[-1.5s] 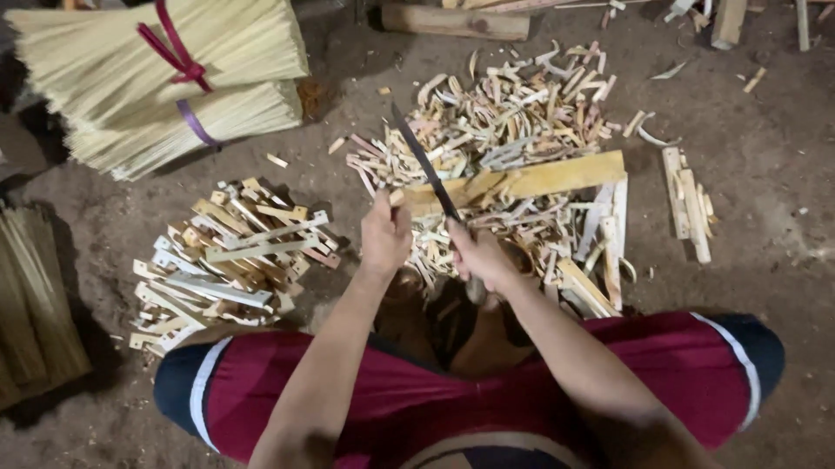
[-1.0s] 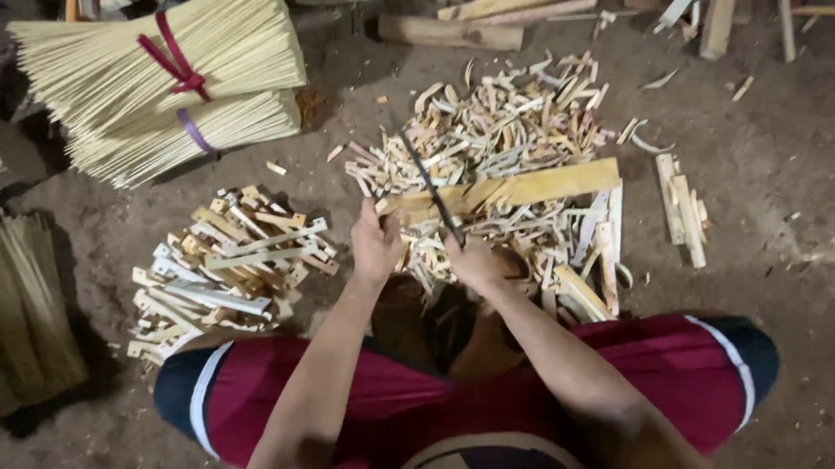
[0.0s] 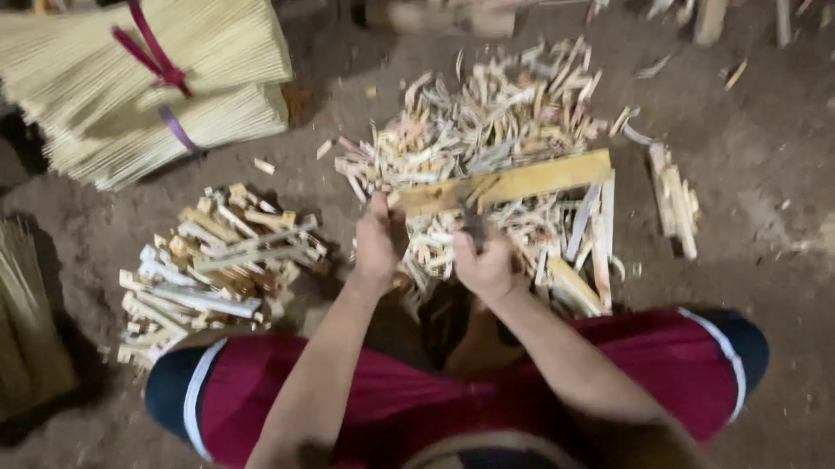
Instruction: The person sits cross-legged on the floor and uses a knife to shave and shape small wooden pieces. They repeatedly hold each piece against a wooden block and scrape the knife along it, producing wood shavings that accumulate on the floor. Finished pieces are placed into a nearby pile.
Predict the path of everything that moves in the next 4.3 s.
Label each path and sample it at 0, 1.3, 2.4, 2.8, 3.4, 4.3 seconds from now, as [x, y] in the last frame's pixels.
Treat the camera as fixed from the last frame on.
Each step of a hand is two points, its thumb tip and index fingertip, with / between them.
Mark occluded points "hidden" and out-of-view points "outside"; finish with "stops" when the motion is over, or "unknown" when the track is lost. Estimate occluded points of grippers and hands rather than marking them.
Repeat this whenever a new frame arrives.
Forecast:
long dark machete knife: [466, 195] [434, 176] [435, 182] [469, 140] [439, 183] [429, 185]
tan wooden slat with end holes: [398, 203] [402, 202] [421, 200] [420, 196] [419, 201] [408, 199]
left hand: [409, 216]/[402, 208] [407, 213]/[398, 209] [428, 204]/[420, 201] [418, 212]/[415, 206] [421, 210]/[412, 206] [411, 203]/[399, 201]
right hand: [455, 235]/[457, 236] [443, 232]/[453, 254] [450, 224]/[457, 256] [463, 229]/[465, 244] [459, 228]/[462, 256] [440, 240]/[448, 257]

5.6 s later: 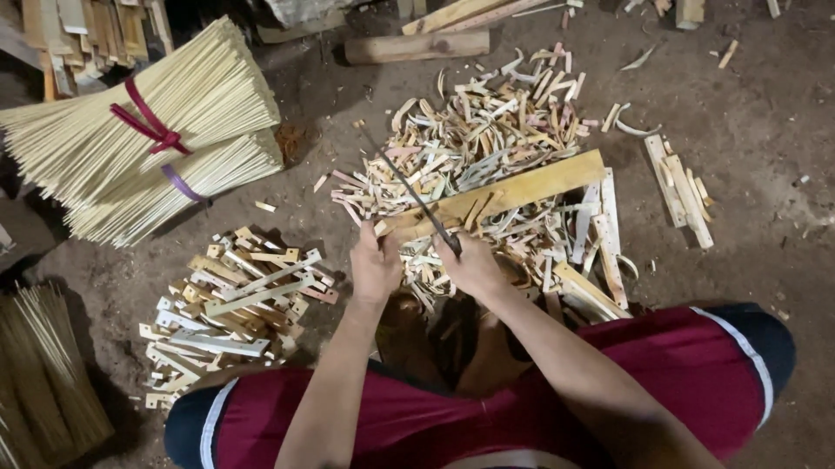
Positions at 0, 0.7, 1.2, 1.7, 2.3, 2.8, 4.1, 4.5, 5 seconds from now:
long dark machete knife: [415, 197] [438, 224] [422, 200] [442, 204] [467, 187] [440, 177] [408, 205] [445, 166] [419, 199]
tan wooden slat with end holes: [390, 229] [392, 226] [396, 230] [393, 234] [462, 265] [389, 215] [404, 226] stops
left hand: [397, 235]/[386, 226] [399, 246]/[386, 238] [399, 241]/[391, 232] [396, 242]/[385, 229] [448, 295]/[467, 280] [394, 216]/[385, 207] [405, 235]/[404, 229] [408, 234]/[407, 225] [413, 233]/[406, 219]
right hand: [429, 246]/[448, 265] [429, 250]/[449, 261] [435, 255]/[447, 271] [439, 249]/[443, 264] [444, 233]/[450, 241] [447, 241]/[465, 260] [433, 256]/[448, 271] [442, 247]/[450, 259] [434, 256]/[454, 275]

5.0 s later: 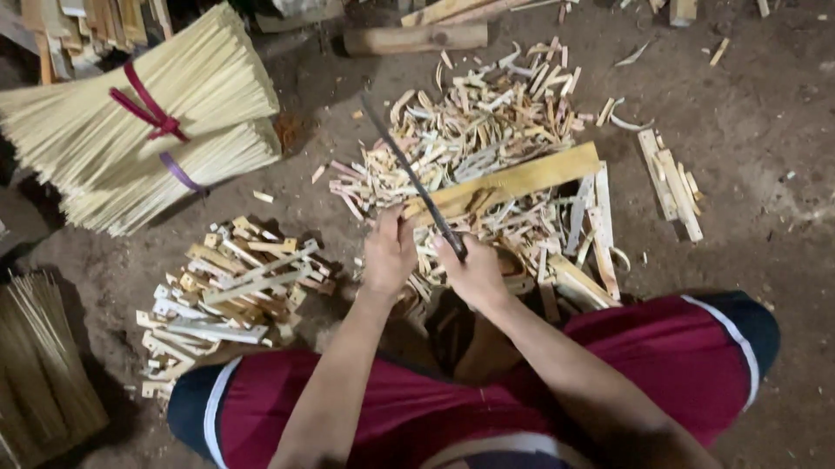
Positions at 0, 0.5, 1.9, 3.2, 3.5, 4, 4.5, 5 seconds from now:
long dark machete knife: [419, 188] [413, 171] [421, 193] [546, 163] [448, 178] [418, 189] [423, 185] [441, 158]
tan wooden slat with end holes: [408, 212] [405, 216] [410, 212] [405, 217] [399, 197] [410, 214] stops
left hand: [412, 222]/[406, 208] [408, 222]/[401, 212] [408, 220]/[405, 206] [350, 192]/[353, 214] [399, 197]/[390, 187] [417, 218]/[410, 212] [416, 218]/[413, 217] [410, 219]/[409, 213]
right hand: [433, 244]/[453, 263] [429, 242]/[445, 259] [444, 245]/[447, 266] [488, 254]/[474, 281] [451, 242]/[466, 257] [433, 246]/[452, 268] [433, 246]/[454, 269] [447, 238]/[457, 256]

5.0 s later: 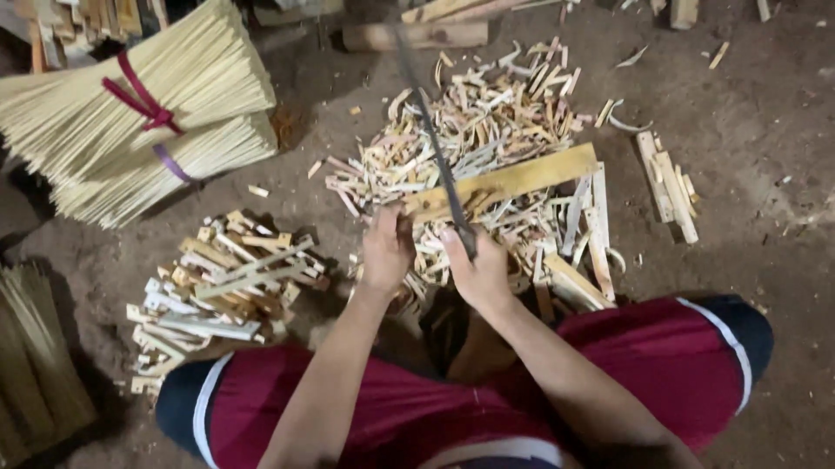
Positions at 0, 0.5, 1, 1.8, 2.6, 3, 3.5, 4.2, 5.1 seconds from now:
long dark machete knife: [438, 156] [434, 152] [432, 183] [457, 204] [704, 187] [704, 131] [478, 182] [416, 178] [422, 130]
tan wooden slat with end holes: [408, 210] [409, 212] [362, 223] [237, 282] stops
pale yellow wooden slat with end holes: [677, 197] [677, 197] [677, 197] [677, 197] [677, 197] [656, 147] [417, 186] [396, 198] [390, 197]
left hand: [406, 217]/[405, 211] [406, 217]/[404, 210] [365, 229]/[357, 225] [365, 243]/[346, 237] [472, 237]/[457, 224] [486, 224]/[469, 216] [413, 186]/[409, 177] [404, 202]/[397, 197] [399, 207]/[390, 200]
right hand: [442, 237]/[453, 255] [443, 236]/[452, 254] [433, 246]/[445, 261] [444, 245]/[456, 248] [683, 228]/[688, 228] [689, 171]/[683, 165] [484, 235]/[499, 223] [438, 237]/[451, 243] [427, 209]/[441, 233]

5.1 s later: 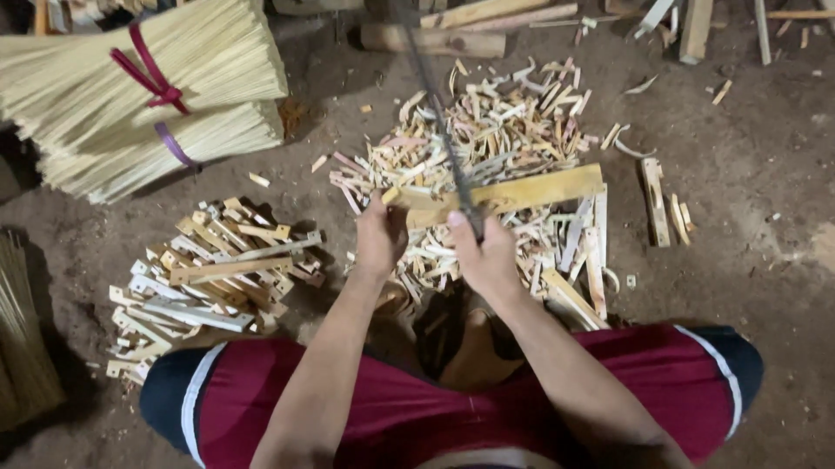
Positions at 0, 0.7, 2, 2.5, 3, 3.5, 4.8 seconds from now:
long dark machete knife: [444, 137] [472, 208] [430, 184] [437, 195] [440, 191] [440, 213] [446, 182]
pale yellow wooden slat with end holes: [401, 199] [411, 209] [416, 205] [414, 206] [419, 201] [412, 206] [459, 274]
left hand: [410, 211]/[401, 203] [415, 217]/[397, 205] [420, 217]/[408, 197] [421, 216]/[401, 195] [418, 232]/[401, 211] [420, 217]/[403, 194] [424, 221]/[420, 225]
right hand: [441, 216]/[452, 240] [446, 240]/[447, 243] [444, 240]/[454, 264] [447, 237]/[454, 261] [446, 230]/[455, 258] [441, 245]/[457, 259] [435, 257]/[447, 254]

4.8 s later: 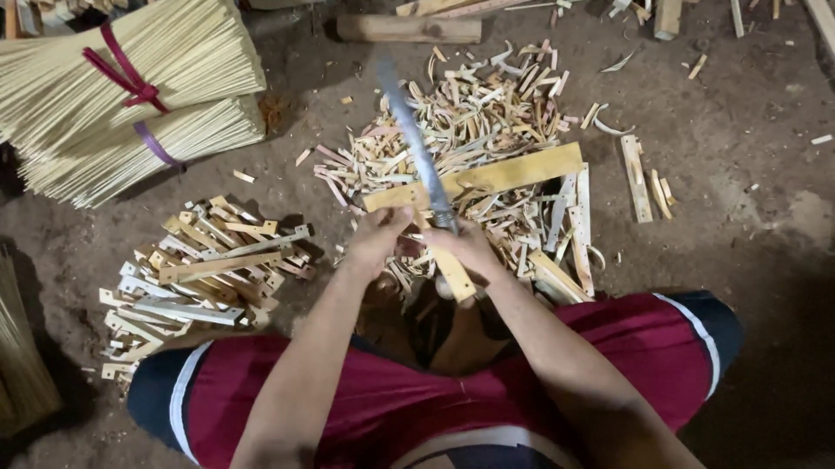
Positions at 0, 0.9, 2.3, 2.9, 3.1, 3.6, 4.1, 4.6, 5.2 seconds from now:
long dark machete knife: [424, 167] [409, 172] [387, 186] [391, 188] [439, 137] [433, 145] [420, 138] [410, 159] [401, 191]
pale yellow wooden slat with end holes: [442, 257] [375, 189] [383, 202] [389, 203] [391, 196] [394, 200] [393, 192] [391, 198] [387, 201]
left hand: [405, 207]/[403, 211] [382, 192]/[376, 195] [381, 215]/[376, 215] [388, 213]/[381, 219] [386, 206]/[381, 213] [394, 211]/[385, 218] stops
right hand: [418, 241]/[429, 238] [416, 233]/[435, 252] [412, 243]/[429, 255] [411, 248]/[434, 269] [427, 230]/[435, 241] [432, 239]/[440, 239] [426, 224]/[437, 230] [423, 233]/[437, 234] [422, 232]/[436, 241]

